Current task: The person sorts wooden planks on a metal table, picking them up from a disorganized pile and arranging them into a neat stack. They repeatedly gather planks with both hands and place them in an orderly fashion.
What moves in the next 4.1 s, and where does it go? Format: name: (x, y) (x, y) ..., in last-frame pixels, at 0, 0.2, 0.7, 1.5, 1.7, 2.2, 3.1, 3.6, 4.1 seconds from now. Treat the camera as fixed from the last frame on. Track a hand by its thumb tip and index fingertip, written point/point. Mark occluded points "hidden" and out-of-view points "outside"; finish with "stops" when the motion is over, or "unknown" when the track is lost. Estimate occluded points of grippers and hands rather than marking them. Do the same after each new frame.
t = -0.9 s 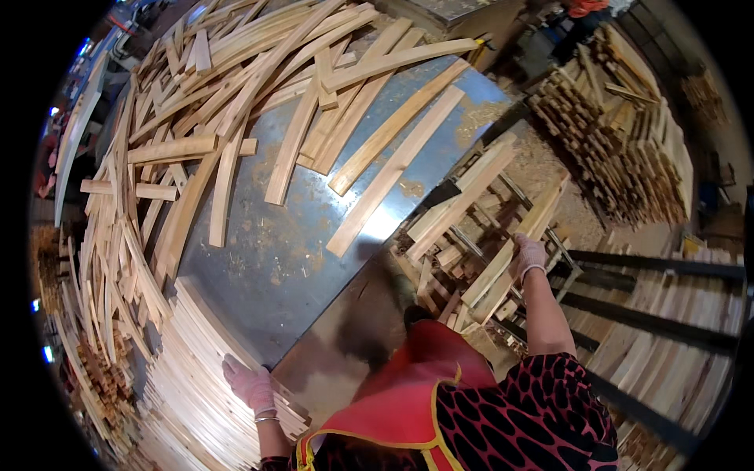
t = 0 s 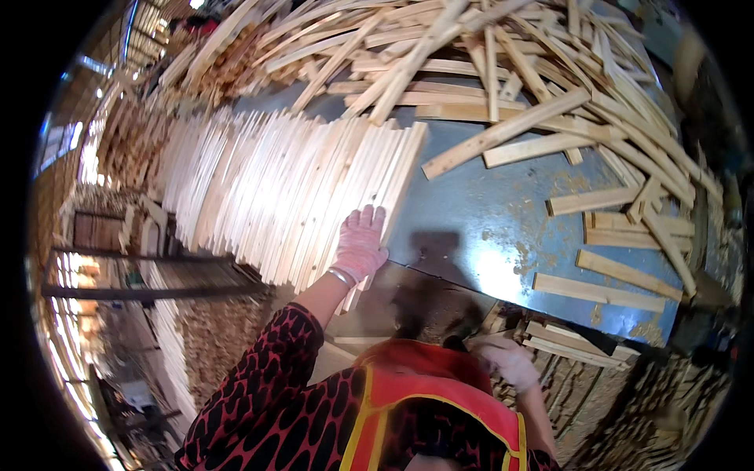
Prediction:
single narrow wooden slat: hidden hidden hidden (282, 241) (226, 193) hidden hidden hidden hidden
bundle of pale wooden slats: (363, 200) (363, 200) (363, 200) (363, 200) (363, 200) (363, 200) (374, 214) (378, 214) (295, 121)
left hand: (386, 247)/(379, 208) (381, 278)/(375, 251) (365, 312)/(380, 317) (274, 241)/(275, 235) (221, 210)/(220, 202) (222, 194)/(219, 183) (315, 301)/(319, 305) (334, 261)/(332, 237) (274, 211)/(267, 183)
right hand: (488, 355)/(481, 346) (431, 270)/(429, 262) (418, 232)/(432, 220) (317, 232)/(295, 206) (340, 185)/(353, 150) (413, 227)/(422, 224) (409, 208)/(434, 202) (419, 224)/(436, 220) (339, 135)/(356, 114)

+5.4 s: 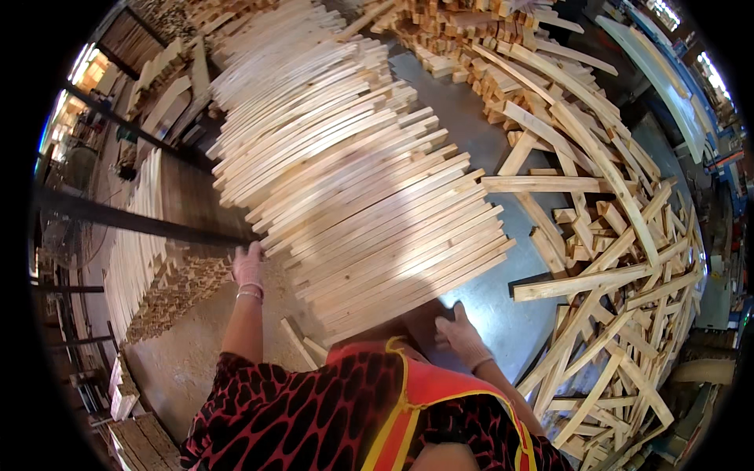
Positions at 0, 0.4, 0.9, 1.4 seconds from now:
bundle of pale wooden slats: (389, 245) (421, 268) (424, 257) (486, 15)
left hand: (258, 236)/(255, 237) (321, 284)/(323, 275) (367, 286)/(357, 235) outside
right hand: (439, 320)/(447, 309) (452, 302)/(472, 294) (460, 314)/(462, 311) (548, 70)/(552, 72)

